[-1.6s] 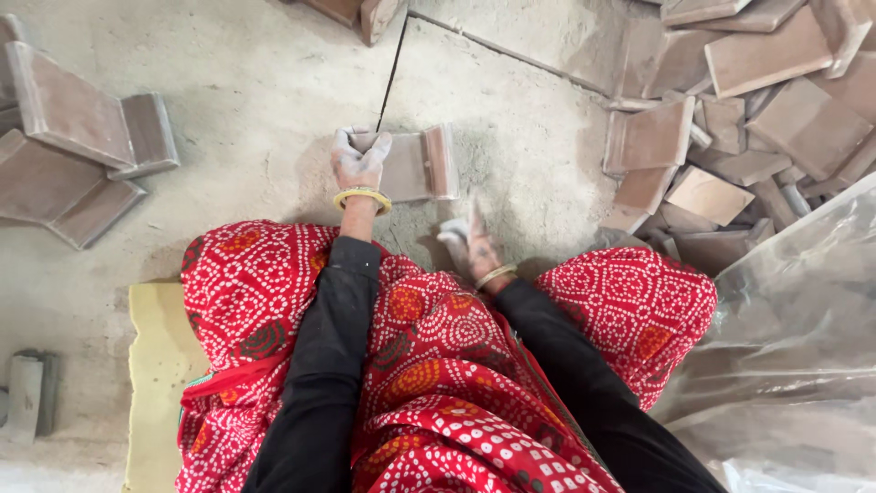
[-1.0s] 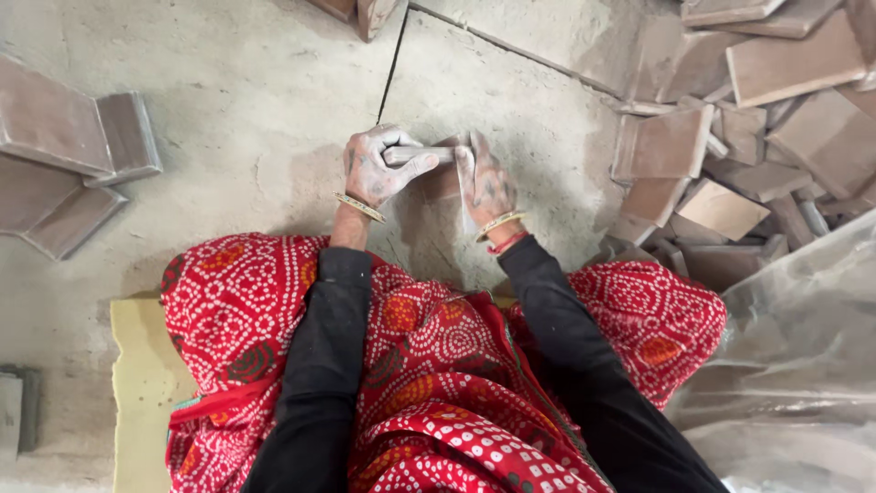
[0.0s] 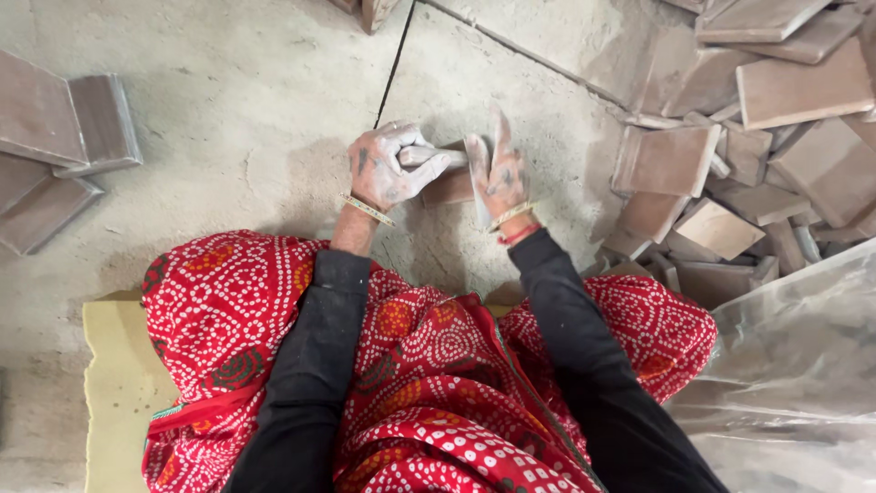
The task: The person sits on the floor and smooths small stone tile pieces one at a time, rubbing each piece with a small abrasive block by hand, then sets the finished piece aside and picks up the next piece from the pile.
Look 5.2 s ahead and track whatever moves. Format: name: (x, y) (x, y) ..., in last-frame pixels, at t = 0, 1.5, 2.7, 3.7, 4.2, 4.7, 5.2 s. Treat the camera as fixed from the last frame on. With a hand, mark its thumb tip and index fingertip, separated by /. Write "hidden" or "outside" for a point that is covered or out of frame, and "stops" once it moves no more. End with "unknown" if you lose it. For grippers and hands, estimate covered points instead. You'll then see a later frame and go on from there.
L-shaped brown stone tile piece: (442, 170) (448, 171) (459, 167) (448, 172) (444, 173) (446, 171) (419, 167)
small white abrasive pad: (478, 189) (485, 197) (489, 214) (477, 173) (474, 184) (478, 206) (460, 211)
left hand: (446, 157)/(424, 150) (452, 158)/(426, 150) (468, 157)/(440, 145) (460, 173)/(432, 156) (445, 180)/(428, 156) (437, 178)/(427, 153) (415, 207)/(399, 182)
right hand: (471, 141)/(502, 105) (483, 163)/(510, 129) (497, 168)/(526, 153) (478, 126)/(480, 106) (474, 150)/(487, 124) (483, 187)/(498, 159) (460, 201)/(471, 177)

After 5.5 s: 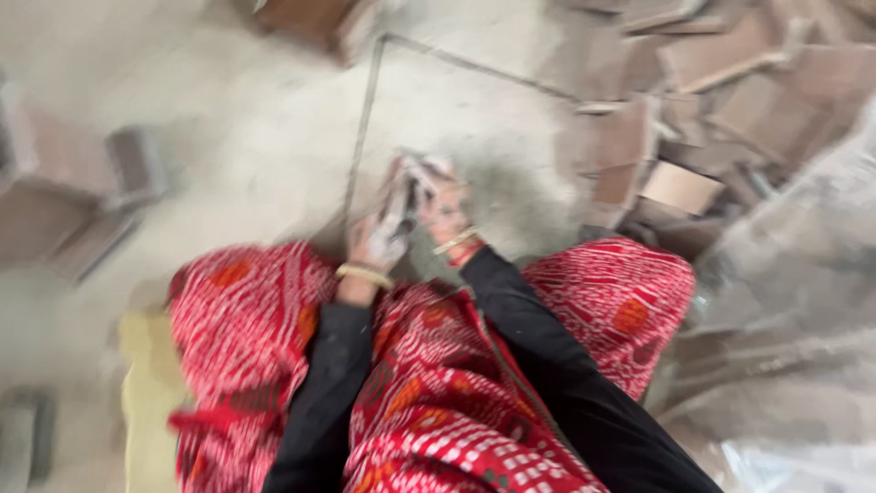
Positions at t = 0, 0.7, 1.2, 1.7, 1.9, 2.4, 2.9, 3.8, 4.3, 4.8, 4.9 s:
L-shaped brown stone tile piece: (407, 192) (403, 190) (409, 200) (423, 198) (421, 189) (411, 172) (409, 172) (390, 173) (411, 183) (430, 192) (431, 190)
small white abrasive pad: (428, 174) (425, 180) (440, 195) (438, 211) (425, 229) (400, 213) (420, 186) (400, 166) (387, 194) (422, 187) (403, 194)
left hand: (397, 234)/(399, 193) (405, 231)/(390, 212) (405, 248)/(393, 217) (411, 245)/(403, 195) (411, 233)/(396, 198) (403, 206)/(395, 205) (405, 209)/(394, 175) (387, 211)/(386, 185) (407, 222)/(408, 208) (421, 229)/(422, 211) (420, 231)/(423, 210)
right hand: (416, 193)/(406, 168) (426, 195)/(408, 176) (439, 224)/(422, 198) (437, 226)/(422, 204) (429, 233)/(414, 215) (407, 219)/(383, 201) (430, 201)/(413, 167) (397, 197)/(387, 150) (412, 201)/(383, 172) (422, 215)/(415, 170) (418, 228)/(409, 181)

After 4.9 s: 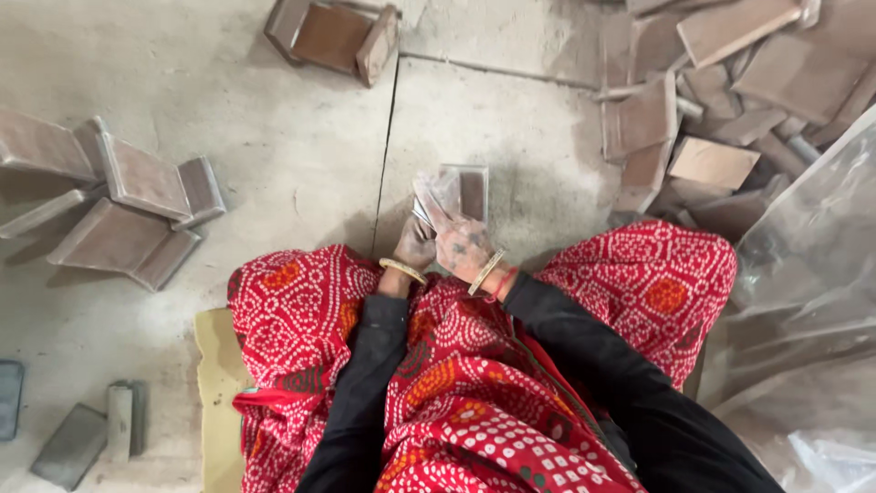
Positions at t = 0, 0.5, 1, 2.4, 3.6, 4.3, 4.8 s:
L-shaped brown stone tile piece: (458, 194) (463, 201) (444, 211) (425, 235) (436, 213) stops
small white abrasive pad: (431, 200) (429, 220) (503, 196) (429, 207) (458, 181) (469, 165) (460, 182)
left hand: (451, 234)/(453, 214) (443, 239)/(443, 219) (442, 221)/(428, 207) (434, 225)/(434, 196) (437, 203)/(429, 155) (438, 211)/(432, 164) (439, 212)/(437, 166)
right hand: (448, 231)/(436, 187) (445, 242)/(423, 207) (488, 201)/(482, 177) (433, 226)/(449, 181) (462, 186)/(484, 143) (462, 150)/(466, 124) (459, 167)/(467, 145)

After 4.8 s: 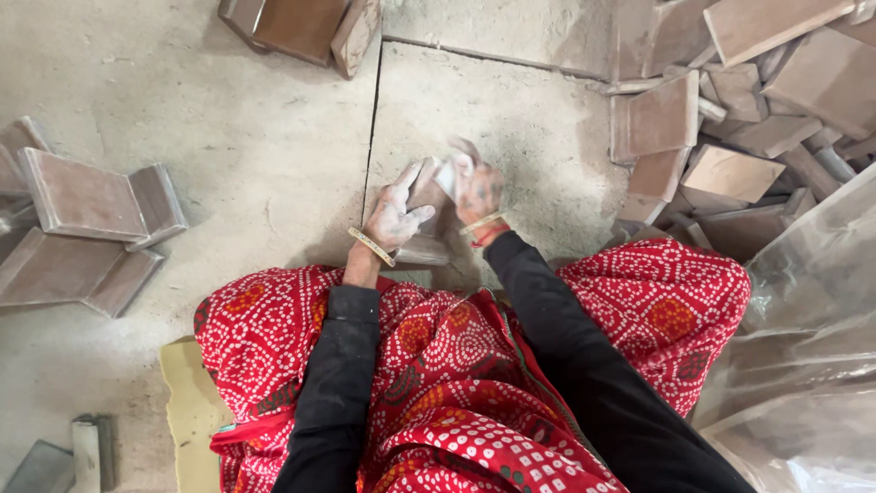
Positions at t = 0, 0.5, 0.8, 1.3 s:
L-shaped brown stone tile piece: (430, 212) (421, 219) (419, 233) (429, 197)
small white abrasive pad: (452, 177) (457, 193) (419, 200) (503, 184)
left hand: (428, 212)/(426, 160) (432, 225)/(437, 181) (441, 223)/(439, 209) (431, 208)/(433, 181)
right hand: (450, 160)/(459, 135) (488, 149)/(497, 145) (445, 144)/(450, 136) (540, 150)/(519, 168)

